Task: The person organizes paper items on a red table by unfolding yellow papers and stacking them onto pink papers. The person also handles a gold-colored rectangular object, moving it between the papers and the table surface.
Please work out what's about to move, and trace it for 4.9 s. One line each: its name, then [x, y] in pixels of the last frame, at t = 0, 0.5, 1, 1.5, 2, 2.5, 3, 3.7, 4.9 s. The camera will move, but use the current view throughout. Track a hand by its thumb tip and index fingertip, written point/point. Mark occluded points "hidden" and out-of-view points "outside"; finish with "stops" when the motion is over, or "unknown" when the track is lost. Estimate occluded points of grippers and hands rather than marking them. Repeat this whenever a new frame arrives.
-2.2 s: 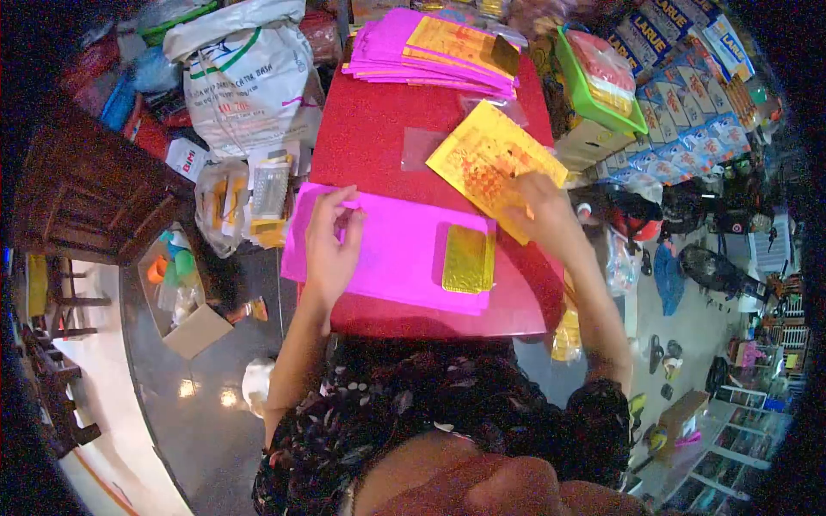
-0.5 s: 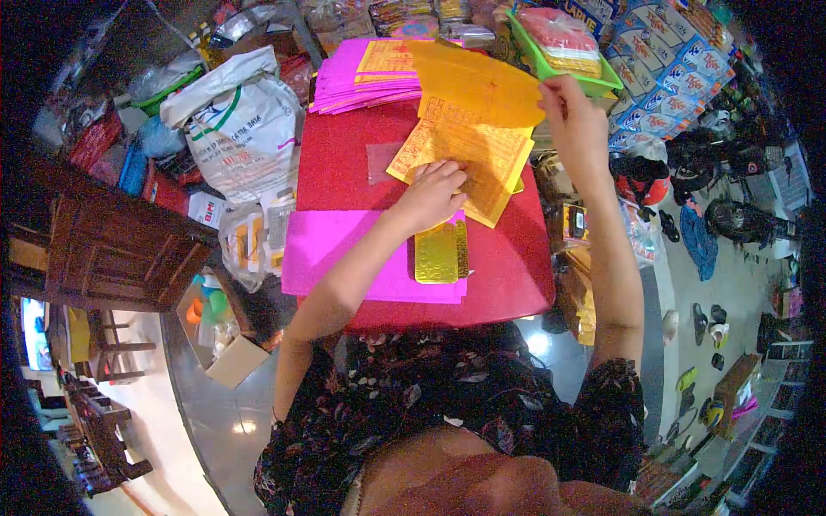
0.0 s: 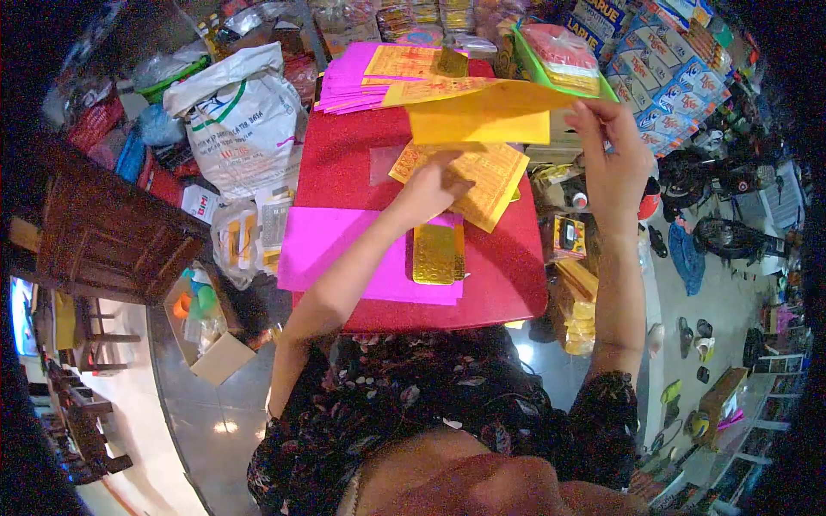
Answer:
yellow printed sheet with dark red blotches: [475, 111] [416, 139] [421, 186] [385, 248] [362, 274] [292, 244] [337, 226] [332, 251] [350, 230]
yellow printed sheet with patterned border: hidden [477, 143] [470, 164] [445, 197] [435, 233] [437, 229] [458, 228] [441, 229] [443, 232]
left hand: [465, 182]/[460, 155] [405, 154]/[408, 145] [409, 173]/[409, 167] [376, 226]/[380, 218] [338, 246]/[347, 234] [258, 226]/[265, 210] [307, 172]/[320, 154] [282, 247]/[277, 247] [407, 281]/[390, 231]
right hand: [578, 108]/[584, 105] [557, 138]/[555, 132] [547, 155]/[551, 153] [535, 199]/[531, 205] [515, 236]/[508, 243] [505, 244]/[501, 250] [517, 239]/[521, 232] [501, 243]/[504, 234] [494, 249]/[497, 240]

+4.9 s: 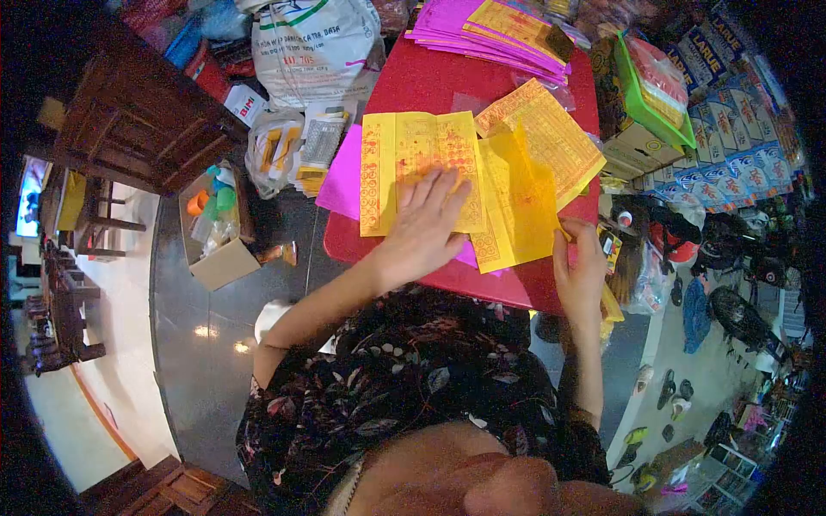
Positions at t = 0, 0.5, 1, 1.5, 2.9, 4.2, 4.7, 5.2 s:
yellow printed sheet with dark red blotches: [419, 165] [410, 158] [383, 162] [385, 163] [403, 229] [422, 232] [423, 230] [418, 222]
yellow printed sheet with patterned border: [516, 200] [508, 202] [496, 201] [507, 201] [519, 203] [500, 198] stops
left hand: [462, 237]/[463, 180] [432, 216]/[440, 181] [395, 224]/[389, 199] [401, 207]/[398, 200] [366, 246]/[358, 218] [397, 213]/[382, 162] [396, 194]/[386, 170] [382, 180]/[373, 163]
right hand: [561, 236]/[567, 227] [557, 237]/[564, 228] [550, 237]/[556, 228] [544, 241]/[560, 229] [561, 237]/[570, 227] [557, 243]/[559, 235] [558, 242]/[560, 232] [562, 239]/[564, 230]

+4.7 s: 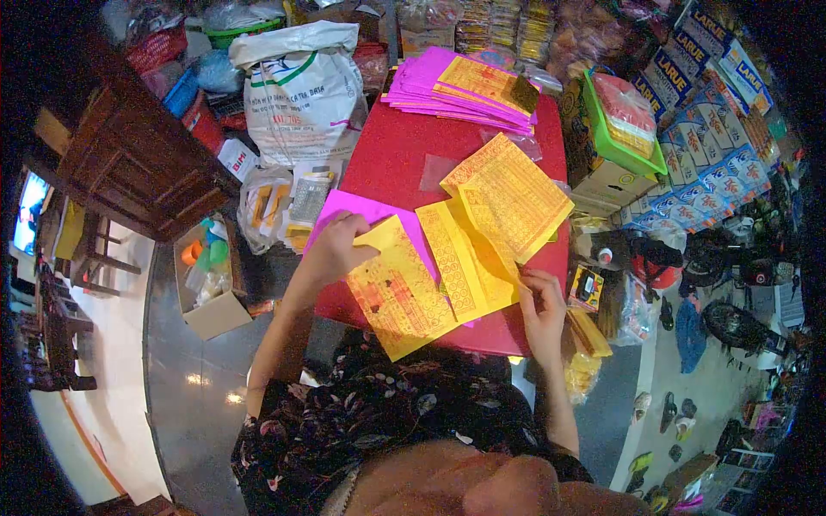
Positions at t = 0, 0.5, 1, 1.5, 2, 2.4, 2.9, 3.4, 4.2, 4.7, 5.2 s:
yellow printed sheet with dark red blotches: [399, 288] [394, 281] [389, 282] [368, 262] [390, 255] [482, 250] [463, 255] [447, 249] [345, 180] [422, 244] [466, 291]
yellow printed sheet with patterned border: [470, 255] [470, 257] [466, 257] [488, 249] [491, 260] [432, 272] [521, 249] [519, 265] [475, 261] [485, 280] [509, 267]
left hand: [373, 255]/[364, 233] [360, 242]/[352, 226] [359, 240]/[362, 235] [339, 235]/[338, 230] [364, 236]/[365, 223] [448, 200]/[459, 193] [426, 216]/[427, 207] [406, 223]/[421, 208] [313, 179]/[323, 151] [397, 241]/[420, 206] [421, 246]/[453, 233]
right hand: [526, 290]/[528, 281] [531, 287]/[532, 278] [529, 284]/[529, 276] [541, 270]/[544, 254] [542, 258]/[540, 250] [542, 265]/[557, 248] [499, 322]/[519, 296] [500, 324]/[518, 301] [503, 319]/[511, 305] [469, 354]/[462, 341] [458, 351]/[496, 300]

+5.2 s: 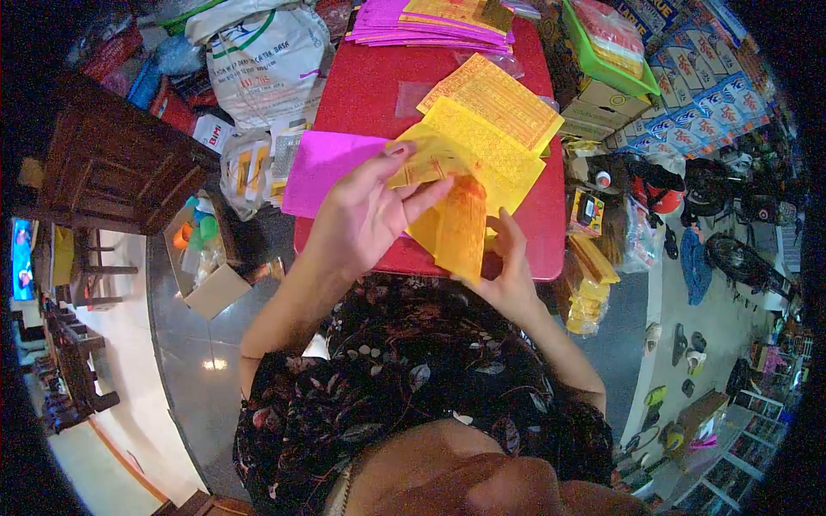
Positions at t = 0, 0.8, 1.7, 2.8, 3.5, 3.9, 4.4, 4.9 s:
yellow printed sheet with dark red blotches: [454, 206] [472, 164] [475, 168] [470, 169] [469, 175] [471, 187] [483, 188] [464, 183]
yellow printed sheet with patterned border: [497, 168] [497, 168] [444, 212] [434, 212] [427, 210] [436, 235] [442, 228] [435, 218]
left hand: [393, 153]/[429, 140] [364, 130]/[385, 114] [392, 186]/[390, 157] [391, 199]/[395, 160] [393, 196]/[387, 152] [420, 186]/[444, 163] [452, 168]/[462, 161] [398, 160]/[400, 149]
right hand: [457, 277]/[491, 218] [499, 218]/[490, 218] [501, 211]/[498, 216] [500, 219]/[505, 222] [502, 163]/[517, 148] [498, 165]/[503, 161] [494, 154]/[502, 153] [481, 190]/[493, 178]

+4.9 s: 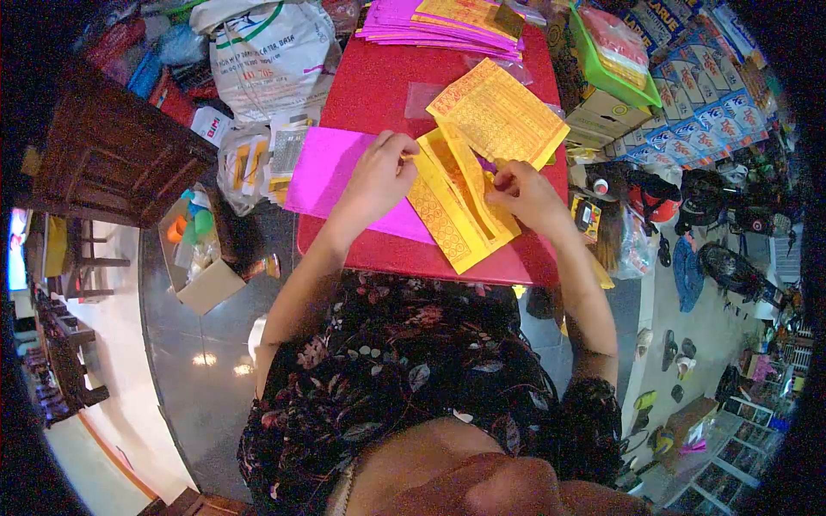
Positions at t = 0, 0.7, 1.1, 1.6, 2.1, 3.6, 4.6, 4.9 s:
yellow printed sheet with dark red blotches: [472, 187] [447, 149] [379, 189] [381, 218] [384, 217] [406, 186] stops
left hand: [408, 161]/[410, 150] [402, 157]/[407, 153] [288, 163]/[338, 155] [328, 198]/[334, 172] [327, 202]/[337, 179] [364, 179]/[369, 155] [436, 226]/[434, 174] [434, 222]/[436, 167]
right hand: [489, 195]/[501, 183] [469, 191]/[476, 176] [402, 246]/[389, 226] [422, 280]/[415, 229] [484, 235]/[490, 208] [482, 225]/[489, 203] [489, 215]/[493, 199] [490, 211]/[491, 197]

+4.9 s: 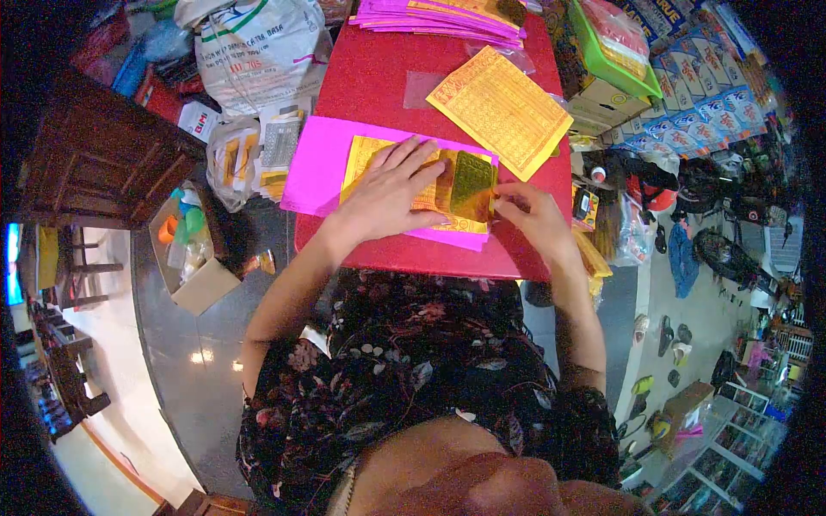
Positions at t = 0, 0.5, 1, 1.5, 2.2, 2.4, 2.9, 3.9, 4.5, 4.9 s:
yellow printed sheet with dark red blotches: [410, 184] [406, 182] [403, 178] [416, 183] [414, 180] [414, 176] [412, 178] [408, 178] outside [461, 2]
gold foil rectangle: [472, 187] [466, 183] [475, 186] [472, 191] [471, 191] [471, 191] [471, 190] [465, 184] [547, 0] [507, 8]
pink paper sheet: [325, 165] [325, 165] [325, 165] [325, 165] [325, 165] [325, 165] [386, 179] [382, 176] outside outside
left hand: [439, 219]/[440, 161] [448, 223]/[443, 162] [462, 236]/[458, 208] [418, 219]/[410, 155] [358, 173]/[351, 141] [356, 167]/[350, 135] [357, 168]/[352, 138] [352, 157]/[346, 136] [333, 155]/[327, 137] [341, 153]/[335, 134]
right hand: [496, 206]/[496, 191] [493, 187]/[493, 172] [491, 191]/[486, 175] [483, 196]/[486, 180] [482, 191]/[489, 180] [483, 190]/[490, 179] [488, 193]/[490, 193] [478, 190]/[483, 183] [551, 11]/[554, 13] [517, 9]/[524, 2]

